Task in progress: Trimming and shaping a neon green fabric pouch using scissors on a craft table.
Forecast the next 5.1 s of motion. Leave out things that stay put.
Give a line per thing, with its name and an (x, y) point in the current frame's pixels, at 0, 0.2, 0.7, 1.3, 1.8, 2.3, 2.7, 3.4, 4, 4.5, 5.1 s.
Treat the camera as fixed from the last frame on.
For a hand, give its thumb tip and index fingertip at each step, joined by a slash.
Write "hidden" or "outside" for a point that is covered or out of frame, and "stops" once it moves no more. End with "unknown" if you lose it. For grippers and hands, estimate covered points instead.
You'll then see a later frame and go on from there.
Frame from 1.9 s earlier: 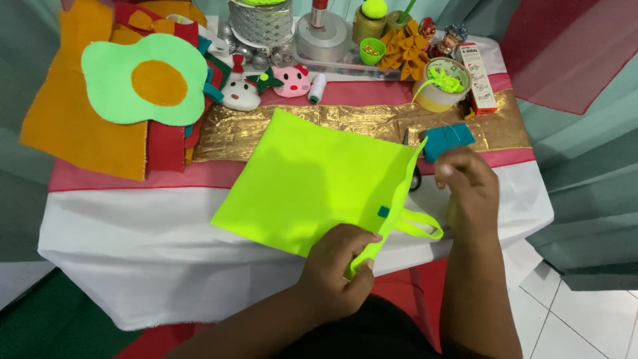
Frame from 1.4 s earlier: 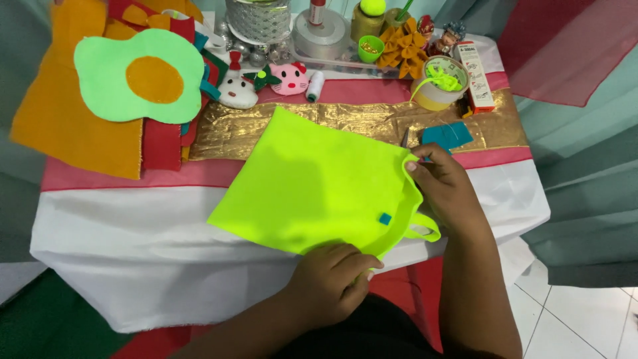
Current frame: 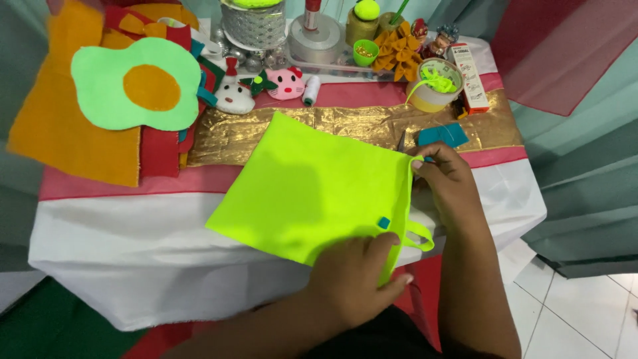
neon green felt pouch: (314, 191) (314, 190) (315, 191) (322, 191) (325, 192) (334, 192) (339, 193) (389, 57) (317, 129) (342, 134) (336, 132)
left hand: (408, 279)/(391, 247) (377, 272)/(388, 256) (361, 281)/(377, 256) (374, 281)/(371, 283) (374, 288)/(359, 294) (381, 299)/(382, 302) (383, 283)/(397, 276) outside (272, 48)/(276, 50) (281, 71)/(282, 60) (264, 66)/(268, 48)
right hand: (415, 162)/(417, 162) (420, 165)/(421, 168) (416, 160)/(420, 167) (430, 160)/(429, 161) (425, 166)/(430, 169) (433, 156)/(439, 154) (413, 179)/(433, 132) outside (376, 54)/(371, 41) (388, 61)/(382, 54) (387, 61)/(383, 42)

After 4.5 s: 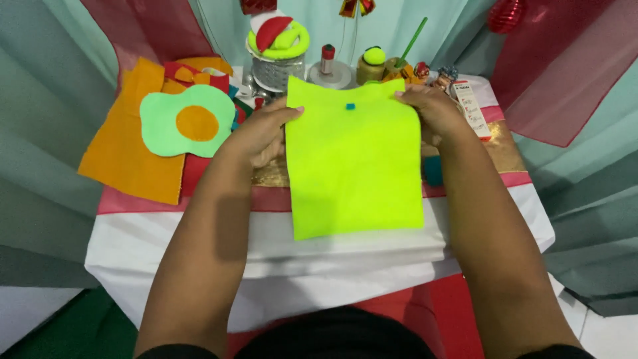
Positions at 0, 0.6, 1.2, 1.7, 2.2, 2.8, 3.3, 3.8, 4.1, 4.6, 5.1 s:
neon green felt pouch: (355, 160) (350, 158) (359, 164) (353, 162) (351, 159) (344, 164) (343, 164) (345, 159) (349, 161) (352, 164) (353, 167)
left hand: (303, 108)/(303, 98) (288, 103)/(292, 89) (294, 109)/(309, 98) (294, 110)/(303, 100) (300, 106)/(300, 94) (314, 116)/(308, 89) (308, 116)/(305, 90) (303, 109)/(301, 93) (306, 110)/(298, 88) (299, 107)/(306, 96) (281, 105)/(286, 104)
right hand: (394, 97)/(389, 91) (394, 97)/(390, 81) (411, 97)/(404, 87) (399, 96)/(395, 82) (384, 102)/(389, 76) (339, 121)/(351, 118) (341, 121)/(352, 118) (392, 82)/(401, 69) (386, 99)/(387, 91) (397, 98)/(392, 87) (408, 101)/(402, 93)

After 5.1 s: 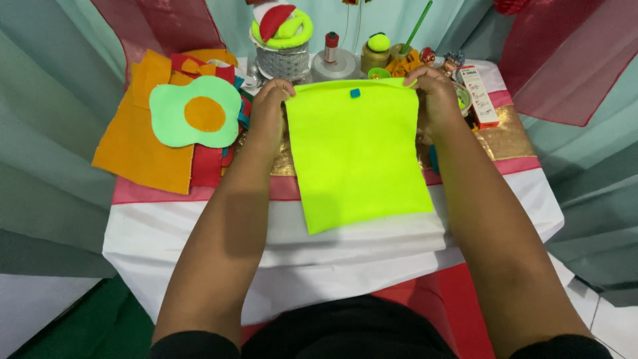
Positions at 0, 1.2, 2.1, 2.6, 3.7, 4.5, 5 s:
neon green felt pouch: (357, 156) (363, 142) (370, 148) (363, 149) (357, 157) (366, 142) (330, 134)
left hand: (285, 94)/(290, 93) (306, 89)/(303, 95) (352, 85)/(346, 91) (346, 85)/(334, 104) (343, 94)/(341, 97) (332, 81)/(329, 89) (303, 63)/(313, 58)
right hand: (412, 88)/(405, 80) (417, 64)/(427, 80) (405, 62)/(413, 63) (377, 82)/(370, 63) (359, 92)/(359, 80) (515, 58)/(510, 50) (444, 132)/(452, 132)

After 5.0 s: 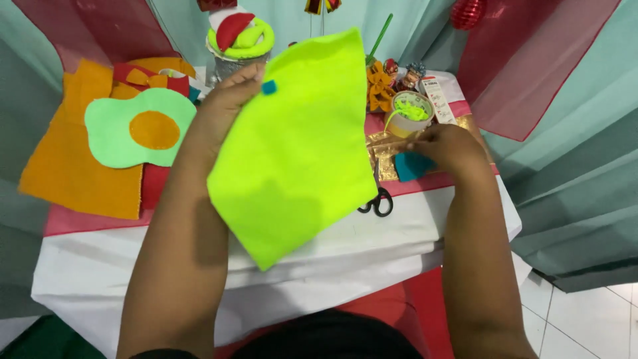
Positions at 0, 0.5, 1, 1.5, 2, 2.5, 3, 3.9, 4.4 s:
neon green felt pouch: (294, 150) (286, 164) (309, 199) (315, 190) stops
left hand: (261, 77)/(272, 71) (282, 114)/(292, 112) (293, 139)/(299, 135) (291, 116)/(301, 111) (315, 119)/(325, 106) (325, 110)/(329, 100) (326, 122)/(326, 127) (322, 124)/(325, 125) (323, 129)/(326, 126)
right hand: (409, 144)/(417, 143) (413, 141)/(414, 140) (408, 135)/(398, 129) (381, 150)/(376, 147) (369, 135)/(368, 132) (329, 112)/(328, 103) (340, 109)/(342, 113) (340, 120)/(332, 113) (336, 125)/(333, 123)

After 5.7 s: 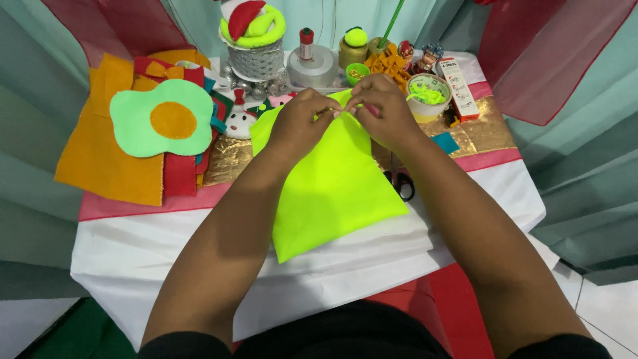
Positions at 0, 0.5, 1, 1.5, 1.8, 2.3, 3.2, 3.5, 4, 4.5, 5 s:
teal felt piece: (445, 143) (445, 143) (445, 143) (445, 143) (445, 143) (445, 143) (445, 143) (387, 137) (315, 103) (291, 101) (301, 134)
black-handled scissors: (398, 179) (398, 179) (398, 179) (398, 179) (398, 179) (398, 179) (398, 179) (398, 179) (398, 179) (398, 179) (427, 170)
left hand: (332, 113)/(340, 110) (333, 119)/(339, 115) (335, 118)/(340, 115) (333, 120)/(341, 118) (336, 117)/(343, 117) (336, 118)/(341, 118) (331, 102)/(334, 103) (320, 97)/(334, 89) (345, 96)/(327, 124) (329, 89)/(326, 102) (331, 130)/(330, 131)
right hand: (353, 107)/(348, 106) (350, 110)/(349, 111) (353, 107)/(351, 110) (370, 89)/(368, 95) (434, 64)/(434, 63) (456, 78)/(447, 77) (424, 133)/(415, 127) (405, 127)/(398, 130) (387, 124)/(395, 107) (389, 187)/(405, 163) (414, 171)/(423, 160)

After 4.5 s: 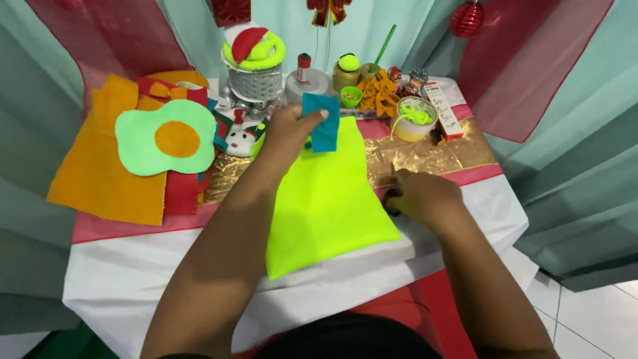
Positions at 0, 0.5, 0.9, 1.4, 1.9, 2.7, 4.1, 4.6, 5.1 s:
teal felt piece: (321, 122) (320, 151) (311, 117) (293, 97) (319, 117) (342, 148) (315, 108) (302, 95) (314, 99)
black-handled scissors: (393, 194) (420, 185) (384, 72) (335, 136) (347, 123) (360, 118) (350, 125) (334, 141) (334, 141)
left hand: (329, 110)/(326, 122) (330, 148)/(328, 149) (317, 109)/(322, 112) (296, 103)/(295, 77) (312, 129)/(295, 66) (328, 155)/(343, 122) (312, 114)/(311, 83) (310, 107)/(286, 70) (317, 112)/(300, 74)
right hand: (386, 202)/(398, 179) (409, 186)/(415, 176) (378, 85)/(386, 58) (327, 141)/(333, 115) (332, 130)/(347, 107) (343, 128)/(352, 106) (336, 134)/(344, 117) (319, 150)/(329, 141) (319, 150)/(329, 142)

